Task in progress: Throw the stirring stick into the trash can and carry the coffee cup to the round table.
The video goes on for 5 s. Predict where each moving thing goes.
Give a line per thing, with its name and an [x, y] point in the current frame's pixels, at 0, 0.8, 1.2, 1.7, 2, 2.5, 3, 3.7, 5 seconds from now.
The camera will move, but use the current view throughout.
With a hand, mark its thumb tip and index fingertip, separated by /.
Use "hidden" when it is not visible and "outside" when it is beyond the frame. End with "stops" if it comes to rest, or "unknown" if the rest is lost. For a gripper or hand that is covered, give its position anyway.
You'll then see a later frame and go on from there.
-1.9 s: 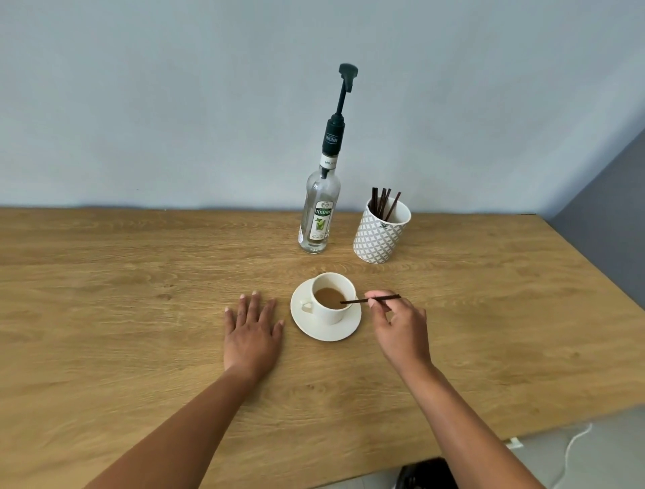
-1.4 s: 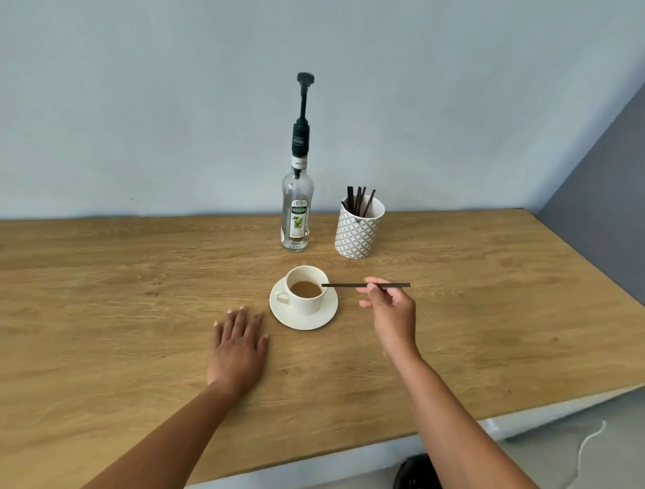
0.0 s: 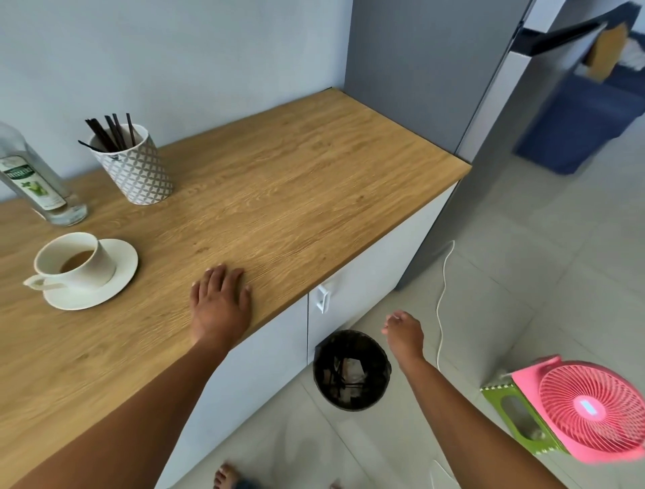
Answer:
cream coffee cup: [75, 262] [75, 262] [75, 262] [75, 262] [75, 262] [88, 260] [85, 262] [83, 260] outside
cream saucer: [92, 274] [92, 274] [92, 274] [92, 274] [94, 276] [97, 276] [97, 277] [96, 276] outside
left hand: [246, 285]/[237, 269] [155, 313]/[164, 302] [34, 299]/[10, 293] [39, 279]/[35, 270] [42, 277]/[24, 263] [56, 293]/[29, 286] [61, 294]/[51, 282] [66, 298]/[50, 286] outside
right hand: [390, 318]/[389, 315] [216, 271]/[203, 267] [135, 260]/[134, 257] [125, 263]/[126, 248] [127, 263]/[126, 251] [120, 251]/[130, 231] [116, 255]/[117, 249] [116, 257]/[98, 246] outside

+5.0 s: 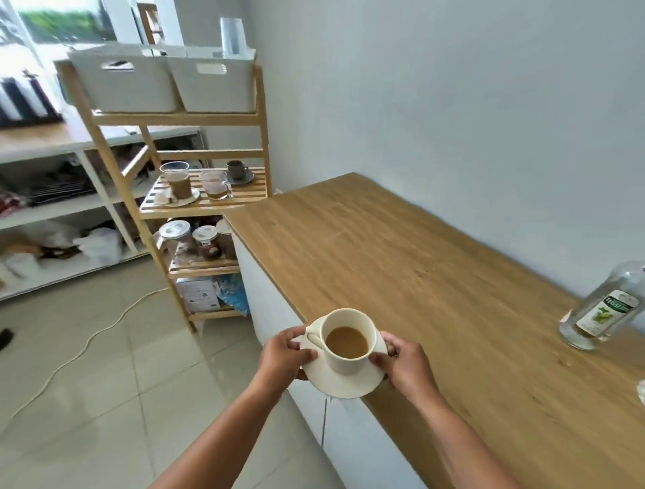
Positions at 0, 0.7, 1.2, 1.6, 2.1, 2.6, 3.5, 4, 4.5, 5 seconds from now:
cream coffee cup: [347, 341] [76, 384] outside outside outside outside outside outside outside outside
cream saucer: [344, 359] [86, 404] outside outside outside outside outside outside outside outside
left hand: [313, 357]/[310, 333] [30, 427]/[35, 395] outside outside outside outside unknown
right hand: [373, 354]/[367, 336] [110, 386]/[90, 374] outside outside outside outside outside outside outside outside

